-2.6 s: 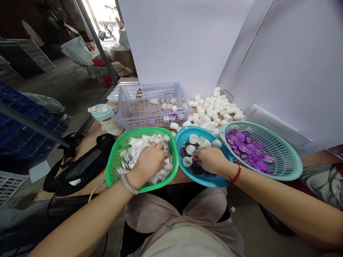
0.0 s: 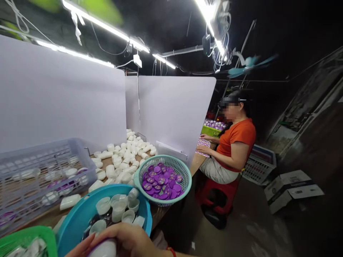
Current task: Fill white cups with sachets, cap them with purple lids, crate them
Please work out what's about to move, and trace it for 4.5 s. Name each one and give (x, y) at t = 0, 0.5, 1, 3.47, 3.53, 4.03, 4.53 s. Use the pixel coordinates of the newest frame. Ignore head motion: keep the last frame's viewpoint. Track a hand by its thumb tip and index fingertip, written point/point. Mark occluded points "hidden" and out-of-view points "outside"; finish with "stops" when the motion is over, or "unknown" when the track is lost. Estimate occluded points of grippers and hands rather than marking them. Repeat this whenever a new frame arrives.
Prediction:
small white cup: hidden hidden outside (88, 223) (87, 203) hidden hidden

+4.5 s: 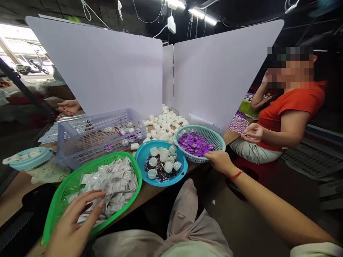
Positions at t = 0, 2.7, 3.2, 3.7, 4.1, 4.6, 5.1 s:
teal basket for purple lids: (199, 143) (63, 97) (63, 97) hidden hidden hidden hidden
left hand: (103, 202)/(105, 197) (59, 188)/(65, 176) (163, 177)/(176, 156) (199, 187)/(204, 169) (208, 190)/(208, 175) (198, 183)/(199, 168) (195, 185)/(198, 165)
right hand: (210, 159)/(206, 159) (57, 142)/(48, 142) (78, 151)/(71, 151) (101, 157)/(97, 156) (120, 155)/(116, 154) (124, 155)/(120, 154) (124, 154)/(121, 155)

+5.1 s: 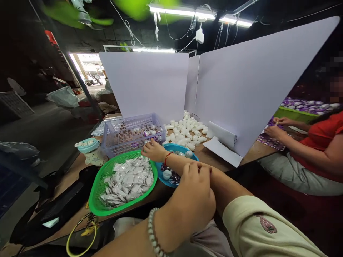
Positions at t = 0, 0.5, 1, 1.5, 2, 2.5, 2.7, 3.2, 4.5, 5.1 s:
teal basket for purple lids: (110, 102) (110, 102) (110, 102) (110, 102) (110, 102) (110, 102) (110, 102) (110, 102) (110, 102) (125, 126)
blue bowl of cups and dark sachets: (176, 165) (176, 165) (176, 165) (176, 165) (176, 165) (176, 165) (178, 167) (184, 174) (190, 171) (181, 169)
left hand: (205, 192)/(212, 173) (177, 162)/(177, 156) (196, 165)/(198, 165) (181, 174)/(184, 169) (159, 183)/(165, 179) (165, 186)/(170, 181) (165, 185)/(174, 182) (176, 191)/(181, 194) (180, 178)/(180, 165) (127, 142)/(127, 139)
right hand: (146, 152)/(144, 152) (158, 142)/(156, 138) (173, 145)/(171, 139) (215, 146)/(214, 140) (209, 141)/(211, 138) (193, 153)/(189, 147) (191, 160)/(189, 149) (203, 172)/(198, 163) (207, 165)/(204, 157) (145, 146)/(140, 132)

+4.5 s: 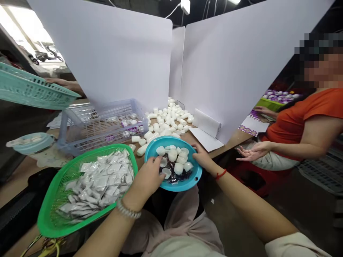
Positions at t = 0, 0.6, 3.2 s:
teal basket for purple lids: (31, 88) (83, 114) hidden
blue bowl of cups and dark sachets: (174, 163) (163, 164) (163, 164)
left hand: (162, 173)/(163, 158) (93, 136)/(92, 133) (157, 227)/(162, 226)
right hand: (190, 155)/(188, 147) (119, 140)/(111, 123) (163, 172)/(154, 168)

